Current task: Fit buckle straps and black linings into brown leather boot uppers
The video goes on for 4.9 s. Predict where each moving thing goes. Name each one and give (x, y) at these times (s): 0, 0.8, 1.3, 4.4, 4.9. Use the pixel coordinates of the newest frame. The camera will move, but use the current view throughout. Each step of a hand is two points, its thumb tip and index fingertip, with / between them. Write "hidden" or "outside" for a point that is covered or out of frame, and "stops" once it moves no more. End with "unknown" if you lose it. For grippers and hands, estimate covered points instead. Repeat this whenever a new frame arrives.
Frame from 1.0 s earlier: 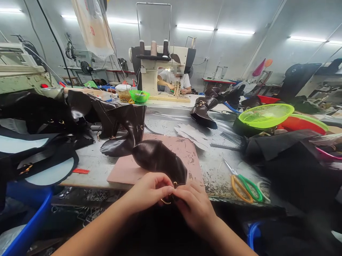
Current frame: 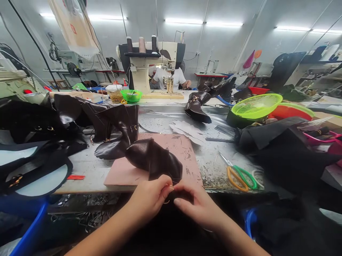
brown leather boot upper with gold buckle strap: (156, 161) (157, 161) (155, 161) (154, 142) (154, 142)
left hand: (171, 186)/(169, 191) (169, 183)/(167, 185) (163, 175)/(160, 180) unknown
right hand: (174, 199)/(169, 194) (173, 188)/(175, 200) (171, 194)/(171, 200) unknown

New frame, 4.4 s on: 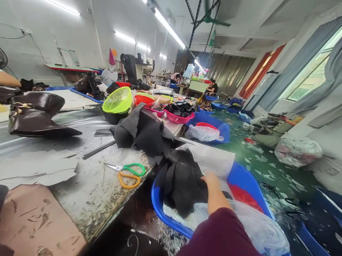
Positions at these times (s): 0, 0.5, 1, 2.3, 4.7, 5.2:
brown leather boot upper with gold buckle strap: (3, 199) (3, 199) (3, 199) (3, 199) outside outside
black fabric boot lining: hidden (137, 202) outside outside hidden hidden

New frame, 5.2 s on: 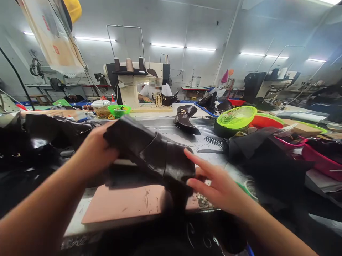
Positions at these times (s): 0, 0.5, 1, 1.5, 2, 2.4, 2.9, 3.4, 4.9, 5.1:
brown leather boot upper with gold buckle strap: (154, 156) (161, 195) (149, 211) (146, 210) (148, 208) (147, 207) (143, 212) (144, 215) (163, 247) (163, 253)
black fabric boot lining: (174, 196) (160, 197) (152, 180) (153, 176) (156, 169) (155, 169) (154, 169) (153, 172) (169, 186) (166, 191)
left hand: (127, 140)/(132, 139) (159, 182)/(159, 183) (148, 185)/(144, 178) (145, 194)/(144, 188) (151, 209)/(150, 194) (146, 212)/(148, 194) (146, 203)/(147, 193) (141, 210)/(136, 206) (152, 226)/(148, 235) (138, 235)/(144, 252)
right hand: (190, 180)/(184, 153) (186, 213)/(191, 221) (171, 230)/(179, 242) (168, 228)/(175, 235) (164, 202)/(168, 205) (162, 198)/(171, 199) (163, 195)/(173, 200) (164, 195)/(173, 200) (183, 220)/(193, 214) (188, 220)/(195, 208)

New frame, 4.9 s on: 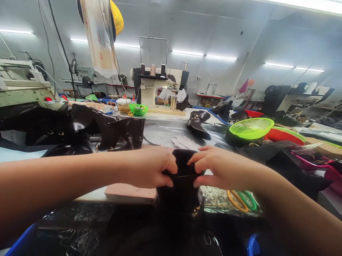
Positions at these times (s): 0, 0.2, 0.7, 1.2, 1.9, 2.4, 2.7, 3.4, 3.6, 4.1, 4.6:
brown leather boot upper with gold buckle strap: (181, 191) (180, 193) (180, 195) (186, 192) (200, 186) (197, 177) (195, 180) (186, 192) (183, 202) (179, 233) (185, 236)
black fabric boot lining: (183, 164) (182, 166) (185, 164) (191, 165) (205, 152) (192, 156) (185, 159) (171, 164) (165, 175) (162, 203) (164, 202)
left hand: (170, 186)/(167, 189) (161, 187)/(165, 197) (166, 187)/(171, 192) (182, 171)/(180, 170) (194, 157)/(191, 155) (181, 166)/(177, 166) (181, 170)/(186, 166) (177, 187)/(186, 189) (173, 236)/(180, 192) outside/(184, 233) outside/(176, 230)
right hand: (192, 189)/(200, 187) (196, 189)/(202, 183) (194, 179)/(204, 181) (197, 180)/(203, 180) (199, 163)/(203, 163) (194, 170)/(191, 170) (189, 168)/(189, 173) (186, 182)/(186, 173) (184, 197)/(184, 189) (201, 254)/(202, 242) (191, 226)/(189, 216)

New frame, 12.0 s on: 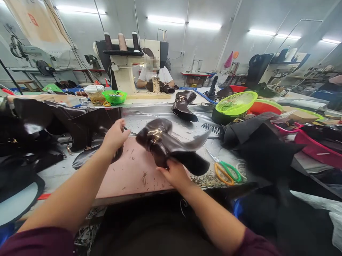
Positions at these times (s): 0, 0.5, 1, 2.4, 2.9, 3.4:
black fabric boot lining: (191, 162) (183, 156) (180, 156) (174, 158) (172, 159) (170, 159)
left hand: (134, 131)/(137, 124) (159, 158)/(163, 155) (152, 168)/(152, 169) unknown
right hand: (159, 169)/(161, 167) (180, 170)/(175, 160) (164, 160)/(165, 155) (172, 167)/(168, 168) unknown

